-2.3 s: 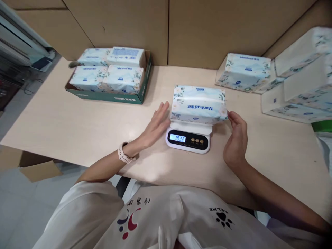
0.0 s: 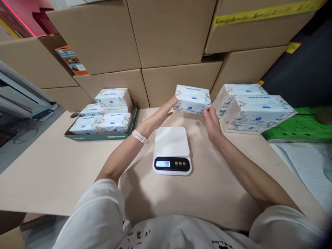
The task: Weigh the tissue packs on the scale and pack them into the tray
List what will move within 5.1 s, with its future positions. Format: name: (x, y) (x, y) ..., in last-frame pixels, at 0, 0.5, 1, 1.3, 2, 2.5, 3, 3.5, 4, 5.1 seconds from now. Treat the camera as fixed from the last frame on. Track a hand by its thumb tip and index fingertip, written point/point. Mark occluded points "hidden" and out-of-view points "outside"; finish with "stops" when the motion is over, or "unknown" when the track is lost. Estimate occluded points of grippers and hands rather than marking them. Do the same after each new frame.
Manhua floral tissue pack: (192, 100) (172, 131) (174, 133) (174, 133) (174, 133) (174, 133) (174, 133) (174, 133) (174, 134) (108, 112)
left hand: (180, 98)/(185, 96) (155, 150)/(158, 130) (141, 143)/(141, 137) (139, 143)/(142, 141) (142, 144)/(143, 141) (141, 144)/(144, 142) (141, 144)/(143, 142) (142, 144)/(145, 141) (150, 148)/(156, 134) (94, 114)/(77, 98)
right hand: (204, 110)/(202, 102) (188, 151)/(192, 129) (211, 139)/(203, 134) (207, 141)/(200, 136) (205, 142)/(197, 137) (205, 142)/(197, 138) (205, 143)/(197, 138) (205, 142)/(196, 137) (196, 143)/(192, 130) (162, 110)/(167, 90)

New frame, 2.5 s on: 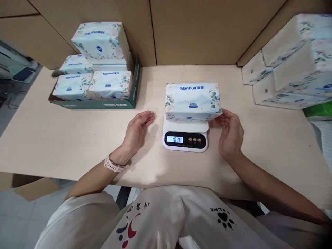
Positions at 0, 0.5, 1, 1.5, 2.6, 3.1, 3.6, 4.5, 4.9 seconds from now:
Manhua floral tissue pack: (192, 102) (192, 102) (192, 102) (192, 103) (96, 68) stops
Manhua floral tissue pack: (306, 67) (306, 67) (306, 67) (306, 67) (306, 67) (330, 69) (265, 59) (192, 102) (192, 102)
left hand: (148, 116)/(150, 113) (147, 116)/(150, 113) (149, 115)/(153, 112) (161, 121)/(167, 103) (63, 60)/(13, 16) outside/(306, 48) (271, 65)/(259, 37) (135, 108)/(139, 107) (138, 111)/(139, 108)
right hand: (234, 116)/(219, 110) (233, 118)/(219, 110) (233, 116)/(220, 109) (223, 116)/(217, 99) (187, 59)/(199, 11) outside (319, 90)/(297, 56) (243, 105)/(230, 104) (237, 107)/(225, 106)

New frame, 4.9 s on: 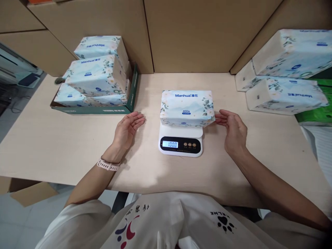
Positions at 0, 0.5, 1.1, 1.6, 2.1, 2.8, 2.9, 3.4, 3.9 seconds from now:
Manhua floral tissue pack: (187, 108) (187, 108) (187, 108) (187, 108) (187, 108) (187, 108) (187, 108) (187, 108) (162, 82)
left hand: (135, 116)/(136, 114) (135, 117)/(137, 114) (135, 118)/(137, 114) (135, 117)/(137, 114) (135, 117)/(137, 114) (136, 117)/(137, 114) (136, 117)/(137, 114) (148, 116)/(151, 110) (125, 99)/(135, 80)
right hand: (229, 113)/(219, 112) (226, 114)/(217, 114) (225, 115)/(216, 114) (224, 115)/(216, 114) (223, 115)/(216, 114) (223, 114)/(216, 114) (223, 114)/(216, 114) (227, 116)/(217, 110) (171, 104)/(176, 80)

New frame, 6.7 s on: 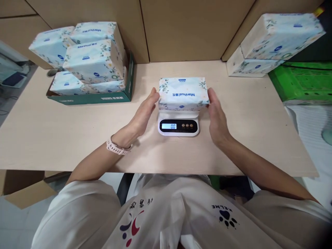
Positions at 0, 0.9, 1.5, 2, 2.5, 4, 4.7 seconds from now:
right hand: (210, 103)/(206, 88) (230, 94)/(214, 96) (236, 92)/(213, 104) (240, 92)/(214, 107) (239, 92)/(213, 107) (235, 95)/(212, 106) (202, 110)/(197, 99)

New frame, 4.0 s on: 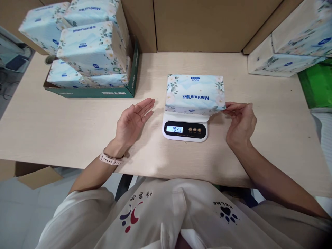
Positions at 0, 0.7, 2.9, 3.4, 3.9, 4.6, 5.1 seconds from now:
Manhua floral tissue pack: (195, 95) (194, 94) (35, 54) stops
Manhua floral tissue pack: (305, 29) (305, 29) outside (192, 88) (194, 91) stops
left hand: (135, 101)/(152, 100) (167, 106)/(166, 77) outside (171, 98)/(171, 77) (149, 94)/(157, 90) (145, 97)/(154, 96) (146, 97)/(154, 97)
right hand: (259, 101)/(227, 110) (214, 115)/(209, 101) outside (226, 107)/(208, 86) (244, 103)/(229, 99) (235, 105)/(225, 106) (234, 104)/(225, 106)

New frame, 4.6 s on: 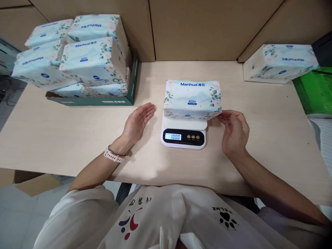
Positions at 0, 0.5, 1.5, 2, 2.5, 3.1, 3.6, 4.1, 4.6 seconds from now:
Manhua floral tissue pack: (192, 100) (192, 100) (192, 100) (192, 100) (192, 100) (192, 100) outside outside outside
left hand: (144, 106)/(152, 105) (144, 106)/(153, 105) (148, 109)/(151, 106) (148, 110)/(151, 106) (148, 109)/(151, 106) (163, 115)/(163, 101) (54, 29)/outside (56, 8)/outside outside
right hand: (231, 113)/(222, 114) (231, 113)/(222, 114) (230, 113)/(222, 115) (230, 113)/(222, 115) (231, 113)/(222, 115) (233, 111)/(218, 105) (151, 59)/(152, 51) (103, 26)/(110, 20) (318, 60)/(311, 60)

